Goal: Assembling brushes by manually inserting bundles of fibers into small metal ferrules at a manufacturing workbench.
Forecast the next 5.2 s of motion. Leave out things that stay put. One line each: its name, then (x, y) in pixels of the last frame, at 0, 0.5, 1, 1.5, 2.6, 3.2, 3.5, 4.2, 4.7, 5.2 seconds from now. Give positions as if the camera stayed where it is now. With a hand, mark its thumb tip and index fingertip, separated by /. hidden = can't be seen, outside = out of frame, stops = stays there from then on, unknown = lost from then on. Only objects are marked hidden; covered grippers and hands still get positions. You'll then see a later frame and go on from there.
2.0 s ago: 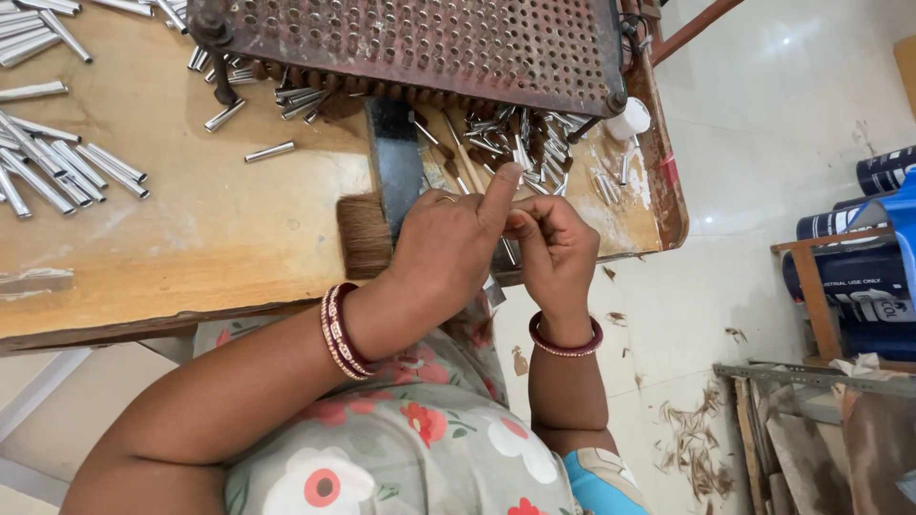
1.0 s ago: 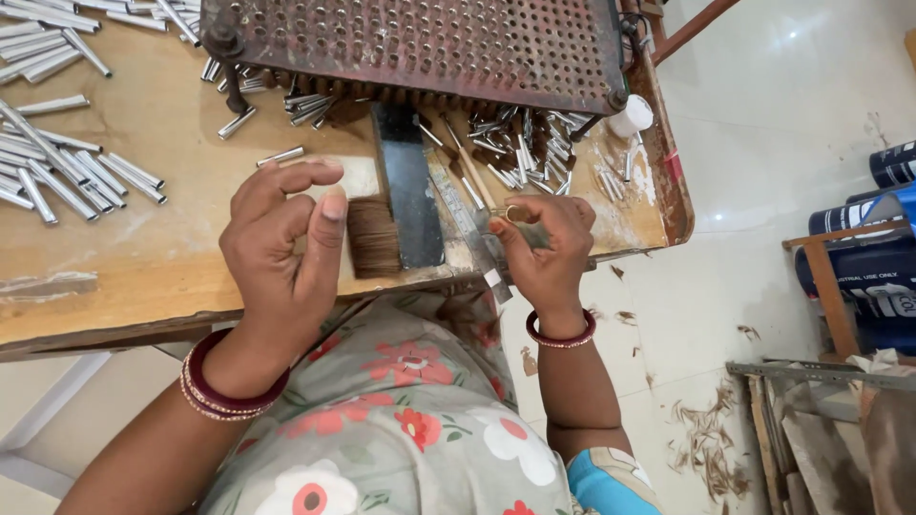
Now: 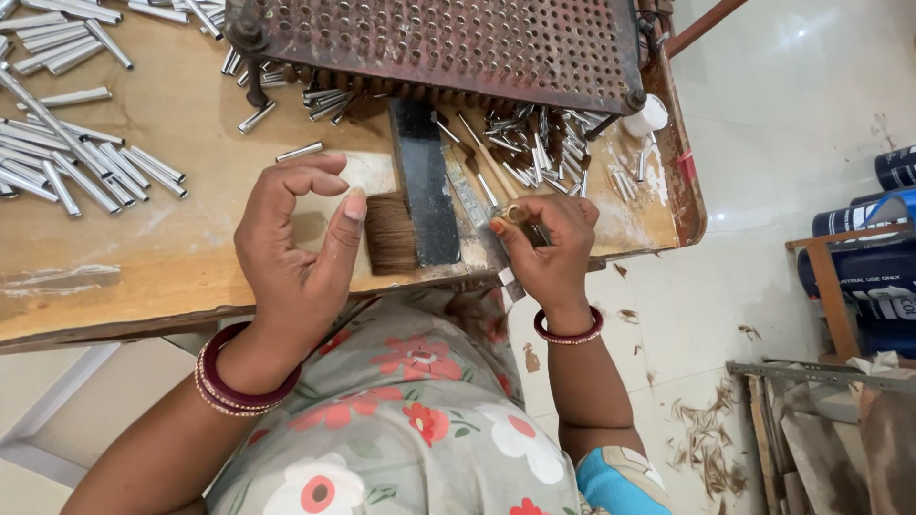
tuft of brown fibers: (517, 213) (524, 221) (532, 230) (497, 266) (534, 266) (503, 294) (503, 288) (503, 297) hidden hidden
silver metal ferrule: (256, 116) (256, 116) (256, 116) (256, 116) hidden (480, 308) (481, 287) (484, 294) (479, 296) (459, 284)
left hand: (356, 195)/(334, 196) (355, 193)/(336, 192) (458, 248)/(447, 209) (486, 271)/(477, 284) (232, 138)/(229, 105) (472, 317)/(477, 306) (459, 292)/(461, 273) (465, 300)/(465, 286) stops
right hand: (494, 219)/(517, 212) (503, 212)/(521, 195) (553, 226)/(542, 224) (523, 294)/(520, 264) (549, 274)/(554, 258) (526, 281)/(520, 266) (526, 292)/(515, 275) (475, 324)/(506, 261) (516, 372)/(521, 258) (485, 318)/(491, 293)

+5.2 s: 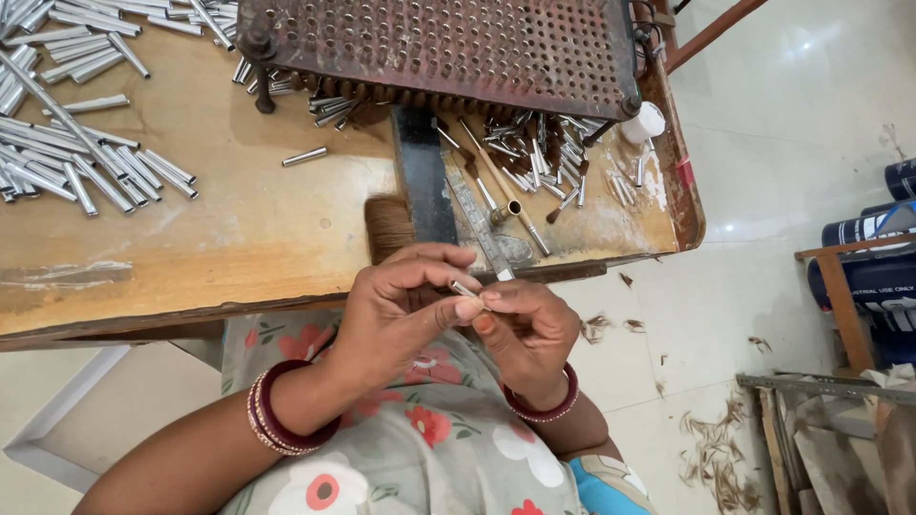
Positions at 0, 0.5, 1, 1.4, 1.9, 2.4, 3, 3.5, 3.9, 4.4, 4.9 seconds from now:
thin wooden stick: (488, 163) (507, 169) (473, 278) (469, 271) (488, 177) stops
tuft of brown fibers: hidden hidden hidden (371, 225) (466, 305) hidden hidden (462, 290) (505, 310) (522, 305) hidden
silver metal ferrule: (465, 290) (397, 244) (384, 236) (386, 245) (469, 310) (469, 324) (459, 328) (463, 309) (512, 318) (529, 312) (547, 274)
left hand: (467, 306)/(473, 287) (404, 261)/(403, 247) (388, 240)/(398, 232) (397, 250)/(394, 251) (476, 325)/(477, 302) (441, 295)/(457, 298) (440, 292)/(448, 301) (467, 324)/(465, 319) (487, 339)/(485, 297) (474, 353)/(469, 330) (478, 340)/(469, 325)
right hand: (490, 324)/(496, 300) (534, 206)/(542, 205) (515, 306)/(525, 296) (509, 289)/(518, 281) (471, 327)/(485, 299) (475, 336)/(483, 311) (469, 338)/(481, 318) (466, 324)/(476, 320) (511, 328)/(534, 311) (538, 326)/(538, 317) (559, 287)/(566, 280)

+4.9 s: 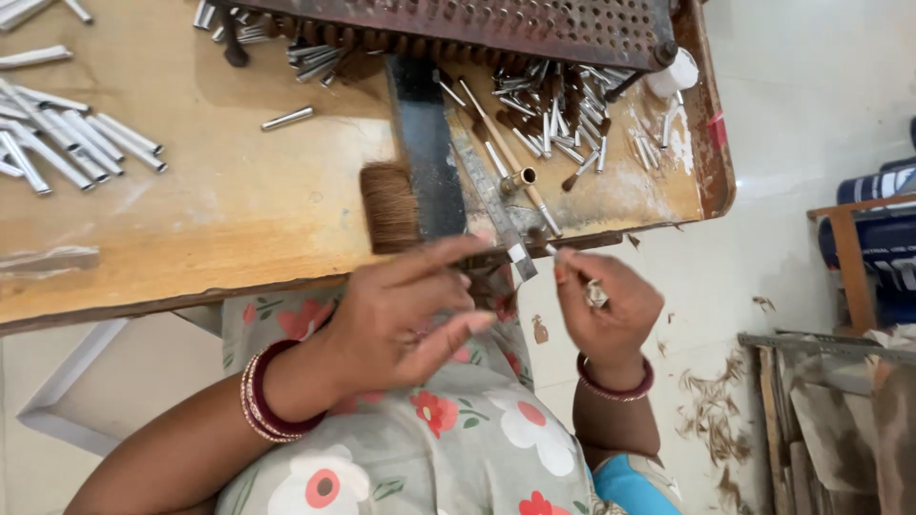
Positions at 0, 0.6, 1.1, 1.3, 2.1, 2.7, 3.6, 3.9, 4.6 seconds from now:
small brass cup: (520, 179) (520, 179) (520, 179) (520, 179) (520, 179) (520, 179) (520, 179) (529, 182) (526, 211)
tuft of brown fibers: hidden hidden hidden (385, 240) (450, 261) (543, 186) (526, 180) (531, 179) (525, 209)
left hand: (475, 325)/(465, 308) (409, 266)/(352, 147) (364, 259)/(354, 217) (378, 256)/(370, 236) (440, 272)/(424, 279) (513, 227)/(514, 115) (477, 180)/(472, 86) (384, 159)/(360, 134) (291, 179)/(284, 182)
right hand: (564, 261)/(571, 253) (438, 249)/(444, 227) (390, 239)/(398, 231) (398, 237)/(407, 226) (451, 275)/(468, 250) (559, 182)/(558, 179) (495, 238)/(551, 152) (501, 193)/(523, 173) (500, 214)/(522, 201)

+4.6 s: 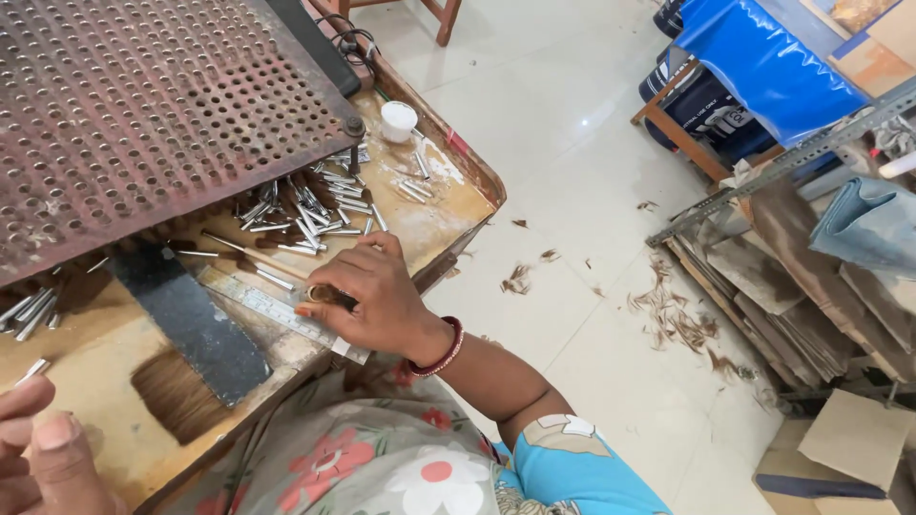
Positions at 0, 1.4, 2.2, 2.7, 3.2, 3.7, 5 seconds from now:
small brass cup: (323, 293) (303, 282) (287, 293) stops
tuft of brown fibers: (322, 292) (304, 278) (300, 355) (277, 387) (317, 357) (327, 344) (312, 399)
left hand: (56, 416)/(69, 411) (41, 427)/(32, 433) (239, 397)/(248, 375) (254, 399)/(268, 403) outside outside (324, 441)/(325, 424)
right hand: (300, 311)/(315, 287) (291, 306)/(309, 275) (327, 343)/(328, 334) (293, 397)/(301, 356) (329, 356)/(346, 328) (333, 350)/(350, 321) (317, 397)/(325, 363)

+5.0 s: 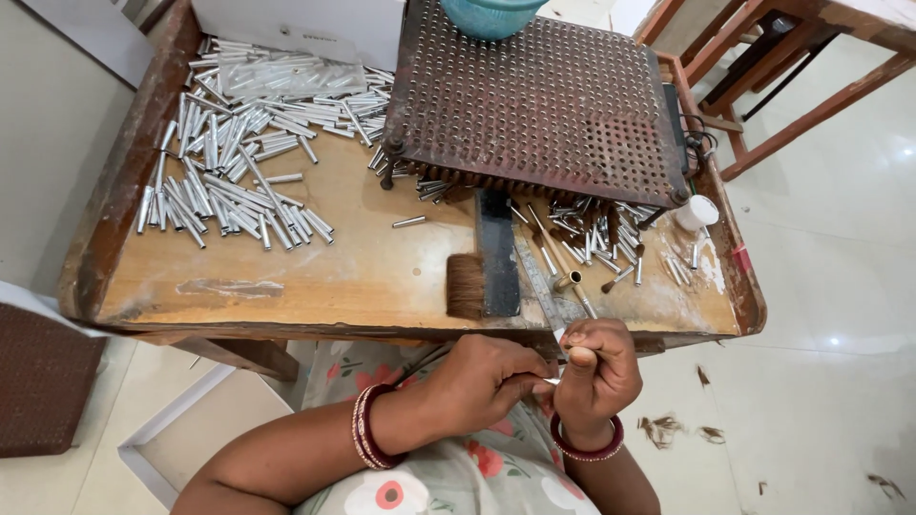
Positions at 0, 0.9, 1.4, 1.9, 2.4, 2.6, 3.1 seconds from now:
tuft of brown fibers: (564, 352) (558, 355) (544, 345) (541, 348) (540, 352) (545, 346) hidden
silver metal ferrule: (551, 381) (550, 379) (529, 343) (528, 346) (526, 350) (517, 344) (527, 356)
left hand: (537, 388)/(546, 377) (534, 388)/(545, 374) (511, 345)/(517, 330) (510, 347)/(517, 332) (515, 353)/(519, 337) (514, 349)/(513, 337) (522, 364)/(520, 346)
right hand: (577, 351)/(579, 338) (575, 350)/(575, 340) (568, 345)/(561, 337) (553, 348)/(549, 340) (530, 360)/(540, 341) (532, 400)/(552, 323) (545, 437)/(558, 329)

